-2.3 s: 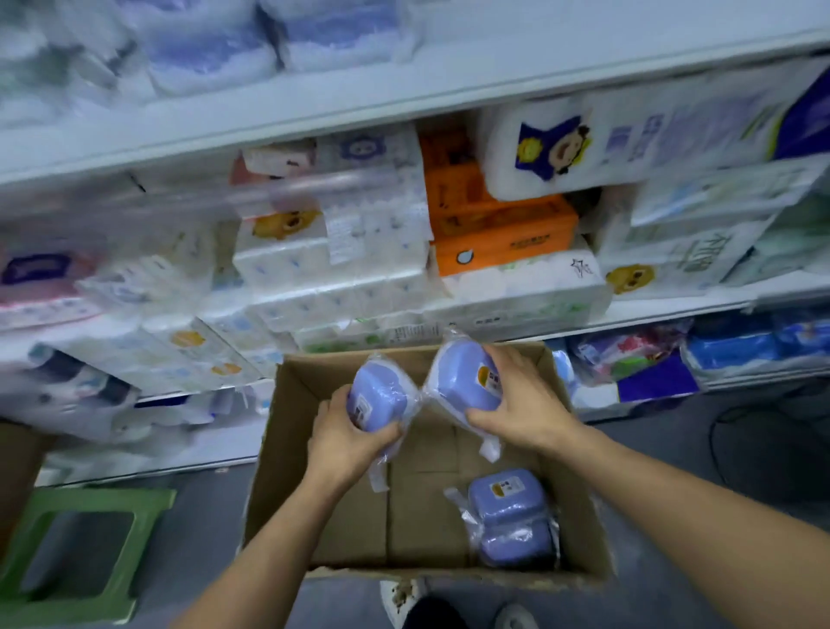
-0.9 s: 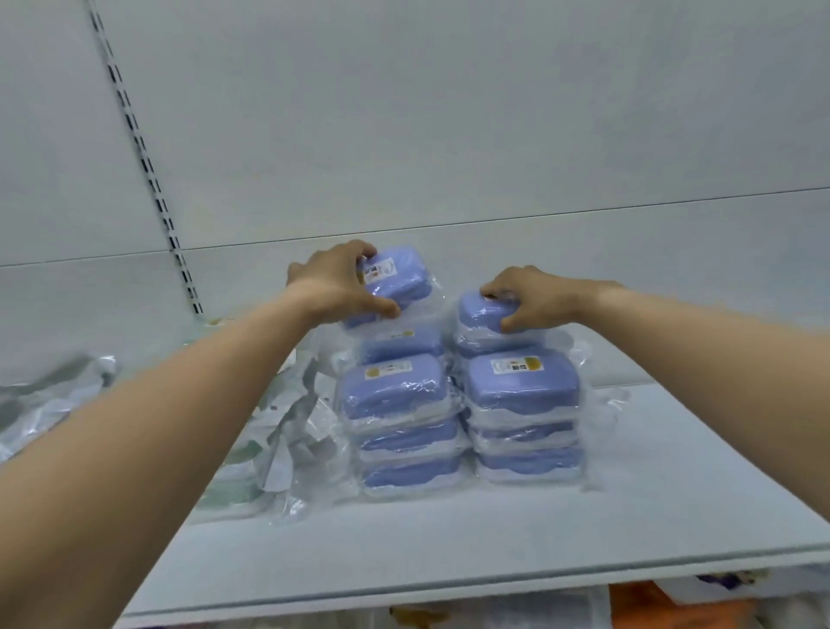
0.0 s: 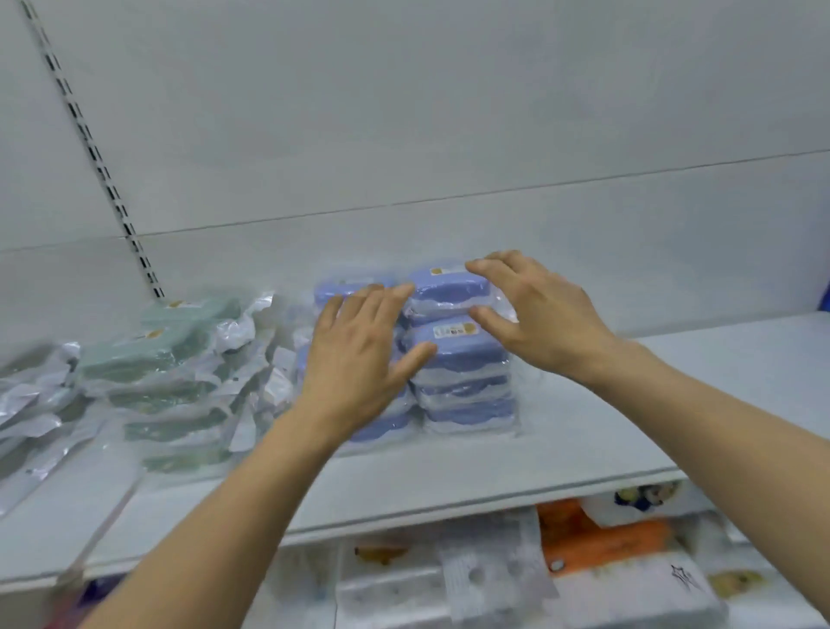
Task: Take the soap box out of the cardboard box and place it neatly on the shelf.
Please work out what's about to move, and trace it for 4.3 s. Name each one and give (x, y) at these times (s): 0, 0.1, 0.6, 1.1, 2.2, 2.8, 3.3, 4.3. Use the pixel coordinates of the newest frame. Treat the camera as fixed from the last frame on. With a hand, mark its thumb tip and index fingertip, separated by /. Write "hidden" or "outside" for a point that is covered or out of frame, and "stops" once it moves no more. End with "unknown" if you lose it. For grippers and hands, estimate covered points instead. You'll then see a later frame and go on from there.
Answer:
wrapped blue soap box: outside outside outside outside outside outside outside (350, 328)
wrapped blue soap box: outside outside outside outside outside outside outside (447, 319)
left hand: (432, 341)/(408, 292) (466, 401)/(434, 343) outside outside outside outside outside (340, 357)/(328, 301)
right hand: (475, 301)/(469, 257) (513, 336)/(504, 292) outside outside outside outside outside/(634, 609) (446, 328)/(424, 293)

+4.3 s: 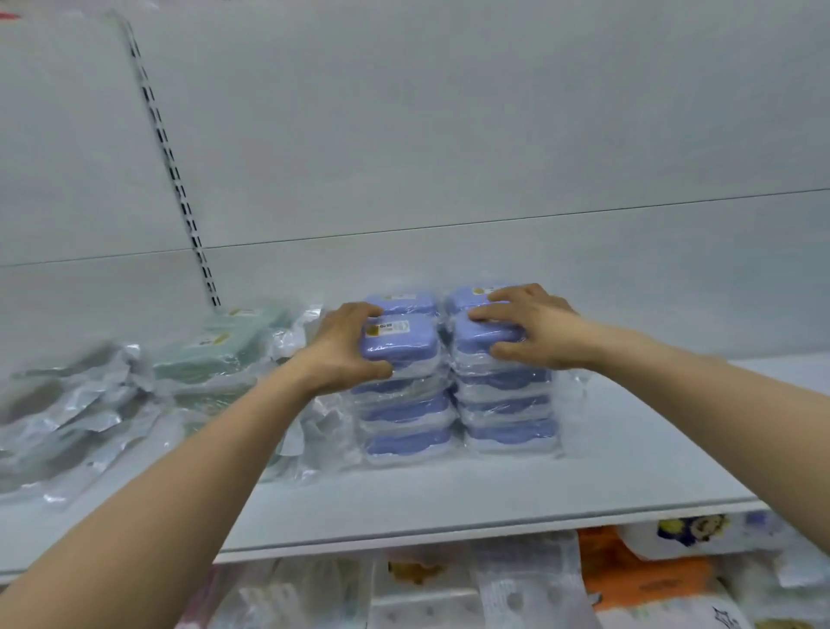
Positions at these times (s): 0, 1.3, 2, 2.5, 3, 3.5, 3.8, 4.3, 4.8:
left hand: (392, 370)/(379, 316) (400, 329)/(367, 296) (411, 368)/(380, 315) (416, 394)/(374, 314) (396, 363)/(381, 319) (371, 449)/(337, 376) (215, 474)/(187, 404) (157, 377)/(164, 342) (186, 443)/(182, 394)
right hand: (494, 346)/(472, 312) (496, 337)/(503, 306) (484, 374)/(485, 313) (489, 372)/(486, 306) (498, 342)/(486, 308) (475, 386)/(474, 346) (353, 416)/(349, 364) (235, 445)/(214, 334) (245, 429)/(227, 336)

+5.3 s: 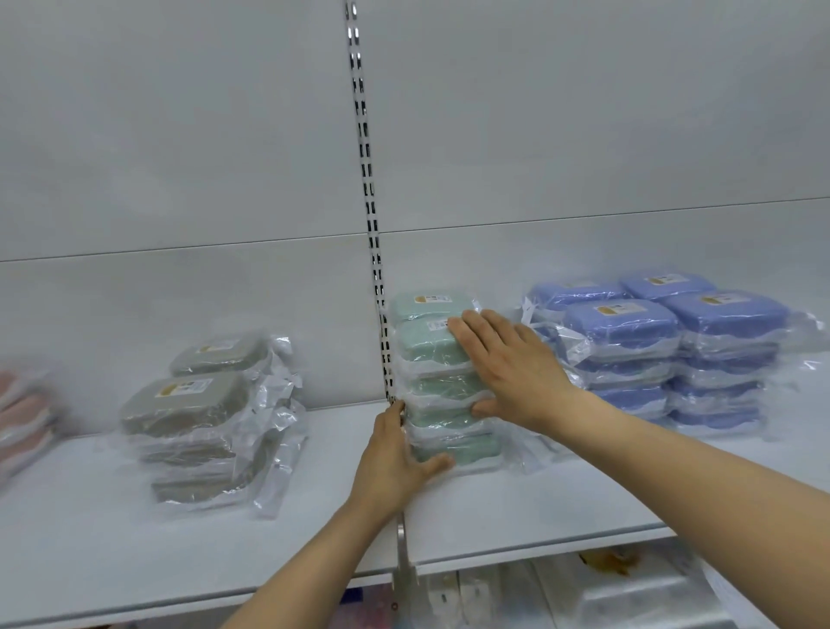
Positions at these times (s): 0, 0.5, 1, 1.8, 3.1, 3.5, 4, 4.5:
left hand: (457, 455)/(420, 405) (431, 300)/(434, 329) (356, 429)/(344, 384) (156, 420)/(155, 400) (68, 487)/(64, 417) outside outside outside
right hand: (483, 426)/(462, 327) (484, 440)/(467, 334) (437, 390)/(451, 320) (238, 474)/(226, 392) (149, 436)/(184, 383) (33, 448)/(86, 400) outside outside

